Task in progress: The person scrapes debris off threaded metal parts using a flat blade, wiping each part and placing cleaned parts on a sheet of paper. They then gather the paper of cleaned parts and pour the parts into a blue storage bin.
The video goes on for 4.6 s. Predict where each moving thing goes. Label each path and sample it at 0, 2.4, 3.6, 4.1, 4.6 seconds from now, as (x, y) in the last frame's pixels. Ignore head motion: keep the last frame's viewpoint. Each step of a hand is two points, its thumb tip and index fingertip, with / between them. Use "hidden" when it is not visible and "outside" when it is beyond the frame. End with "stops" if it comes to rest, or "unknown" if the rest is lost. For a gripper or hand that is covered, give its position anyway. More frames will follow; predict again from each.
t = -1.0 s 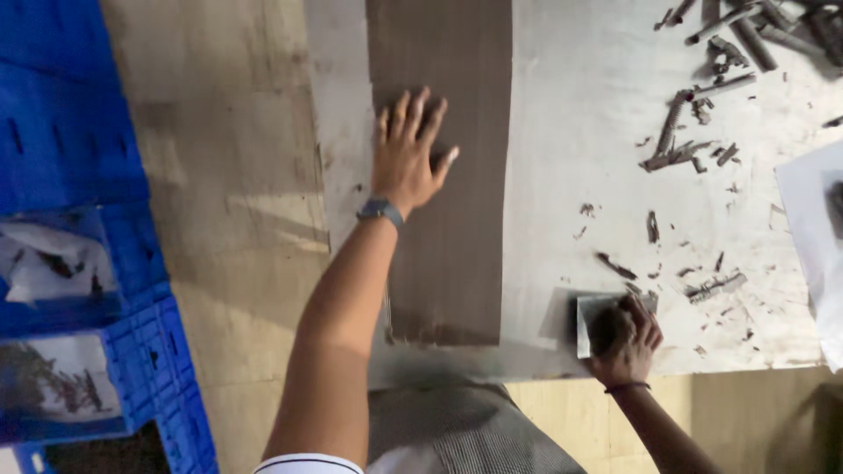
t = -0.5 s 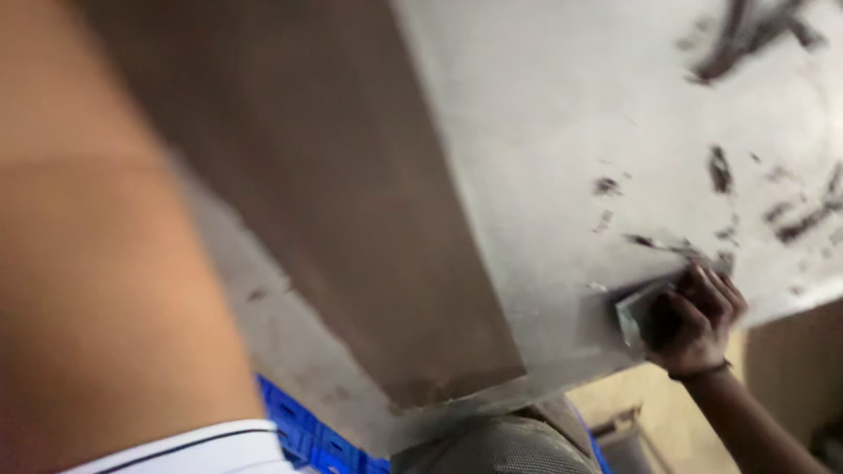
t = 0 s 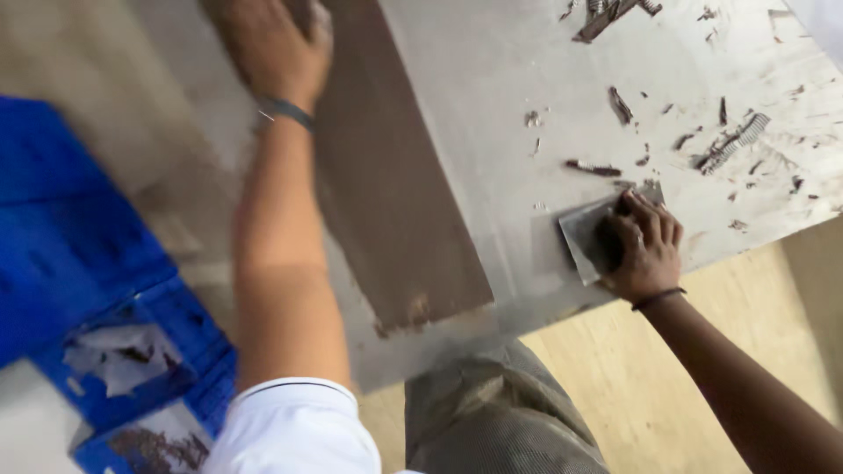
flat metal scraper blade: (606, 234) (592, 239) (624, 274) (620, 272) (598, 213)
left hand: (318, 1)/outside (302, 21)/outside unknown
right hand: (596, 252)/(609, 215) (581, 273)/(596, 226) (611, 287)/(627, 257) (605, 292)/(627, 257) (589, 239)/(607, 207)

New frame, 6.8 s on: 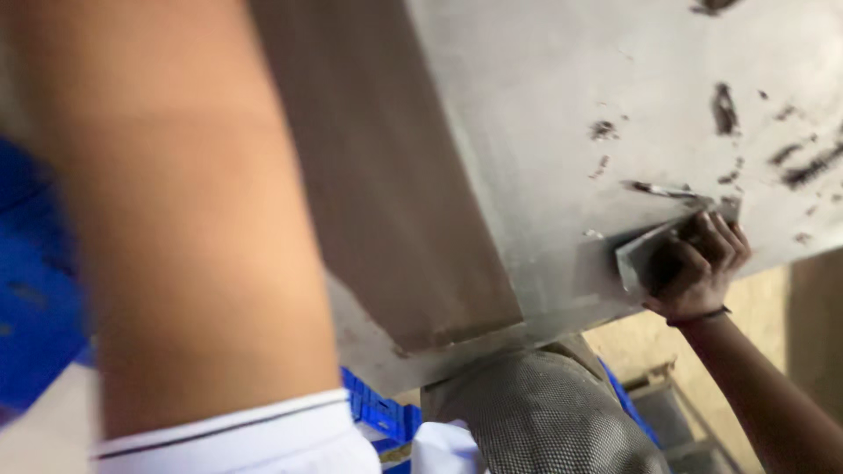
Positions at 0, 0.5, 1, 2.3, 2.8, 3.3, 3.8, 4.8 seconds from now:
flat metal scraper blade: (665, 253) (652, 235) (632, 186) (642, 237) (643, 247) (625, 206) (603, 207) (729, 226)
right hand: (636, 278)/(672, 242) (630, 257)/(664, 229) (609, 225)/(646, 177) (629, 246)/(653, 221) (622, 277)/(655, 241) (603, 244)/(635, 197) (592, 240)/(586, 221) (728, 239)/(719, 219)

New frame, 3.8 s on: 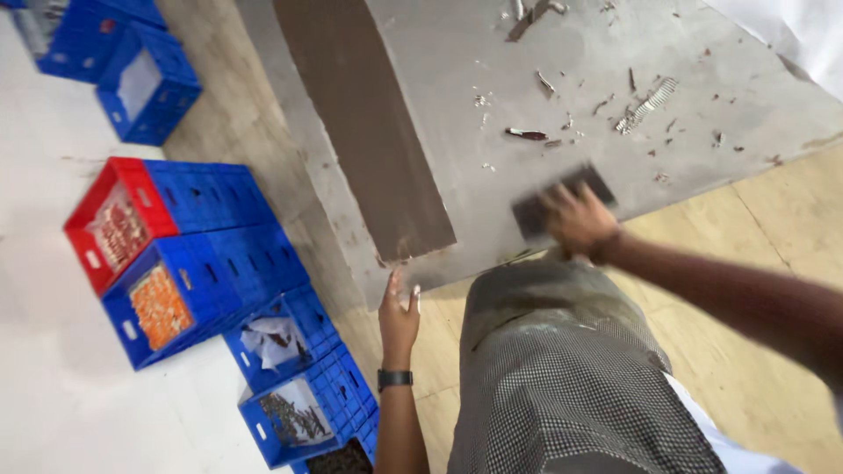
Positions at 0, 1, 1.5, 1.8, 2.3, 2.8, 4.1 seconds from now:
flat metal scraper blade: (560, 204) (643, 201) (667, 106) (615, 92) (523, 67) (488, 128) (444, 173)
bunch of broken shavings: (639, 105) (639, 105) (623, 96) (582, 56) outside stops
left hand: (417, 286)/(398, 265) (423, 250)/(390, 217) (435, 259)/(409, 215) (418, 250)/(391, 227) (362, 123)/(394, 105) (471, 95)/(499, 66) (409, 148)/(432, 108)
right hand: (553, 232)/(550, 218) (648, 214)/(631, 194) (639, 127)/(629, 113) unknown

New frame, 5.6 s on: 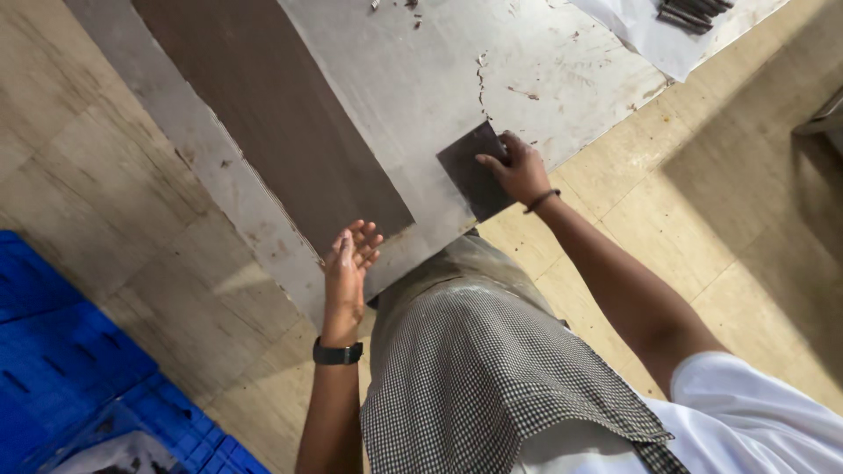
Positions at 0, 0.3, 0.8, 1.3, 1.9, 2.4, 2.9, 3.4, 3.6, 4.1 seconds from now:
flat metal scraper blade: (479, 170) (527, 171) (461, 218) (443, 224) (416, 240) (406, 224) (445, 210) (405, 219) (402, 211) (397, 203)
striped rolled stick: hidden hidden hidden hidden (395, 231) (391, 207) (398, 214) hidden hidden hidden
striped rolled stick: hidden hidden hidden hidden hidden hidden hidden (388, 210) (384, 201) (382, 190)
left hand: (345, 233)/(360, 223) (342, 252)/(356, 241) (414, 297)/(382, 268) (440, 256)/(420, 231) (405, 265)/(397, 241) (372, 242)/(376, 213) (395, 225)/(388, 206) (394, 244)/(388, 222) (389, 235)/(386, 213) (366, 207)/(371, 188)
right hand: (477, 159)/(491, 147) (516, 169)/(544, 142) (471, 233)/(448, 215) (450, 233)/(433, 222) (425, 249)/(408, 237) (417, 222)/(399, 215) (461, 212)/(439, 203) (415, 229)/(399, 216) (409, 221)/(392, 207) (409, 208)/(390, 196)

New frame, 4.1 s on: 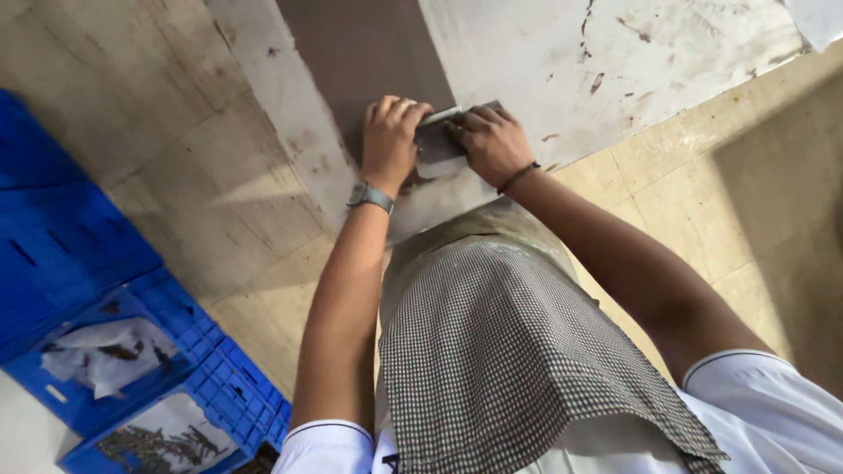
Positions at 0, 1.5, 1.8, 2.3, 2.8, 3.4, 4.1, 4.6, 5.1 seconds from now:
flat metal scraper blade: (454, 134) (493, 128) (456, 141) (446, 129) (498, 128) (440, 124) (445, 97) (431, 97) (424, 77)
striped rolled stick: (440, 116) hidden hidden hidden (449, 149) stops
striped rolled stick: hidden hidden hidden (425, 102) (443, 114) (439, 119) (433, 125) stops
left hand: (418, 133)/(429, 111) (480, 177)/(466, 132) (443, 173)/(437, 144) (414, 145)/(420, 115) (432, 121)/(425, 111) (418, 154)/(418, 124) (410, 78)/(402, 69) (413, 123)/(412, 96) (380, 84)/(384, 48)
right hand: (467, 143)/(447, 125) (500, 137)/(483, 124) (464, 157)/(451, 139) (459, 133)/(439, 115) (515, 130)/(498, 119) (444, 137)/(431, 120) (458, 100)/(441, 85) (437, 111)/(424, 94) (434, 81)/(418, 67)

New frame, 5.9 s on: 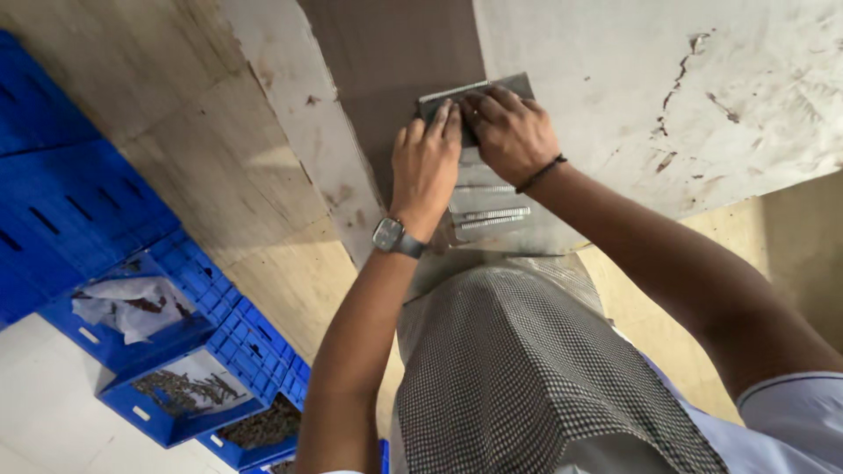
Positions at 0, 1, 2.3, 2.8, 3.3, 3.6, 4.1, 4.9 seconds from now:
flat metal scraper blade: (476, 109) (490, 82) (468, 56) (458, 30) (518, 35) (504, 16) outside outside
striped rolled stick: (454, 91) hidden (472, 110) stops
left hand: (446, 137)/(449, 106) (457, 118)/(462, 84) (447, 86)/(448, 48) (407, 39)/outside (509, 12)/outside (461, 53)/(462, 12) (406, 12)/outside (448, 17)/outside
right hand: (478, 123)/(466, 100) (485, 97)/(475, 76) (477, 69)/(462, 45) (464, 31)/(445, 9) (532, 49)/(510, 28) (499, 30)/(484, 10) outside outside

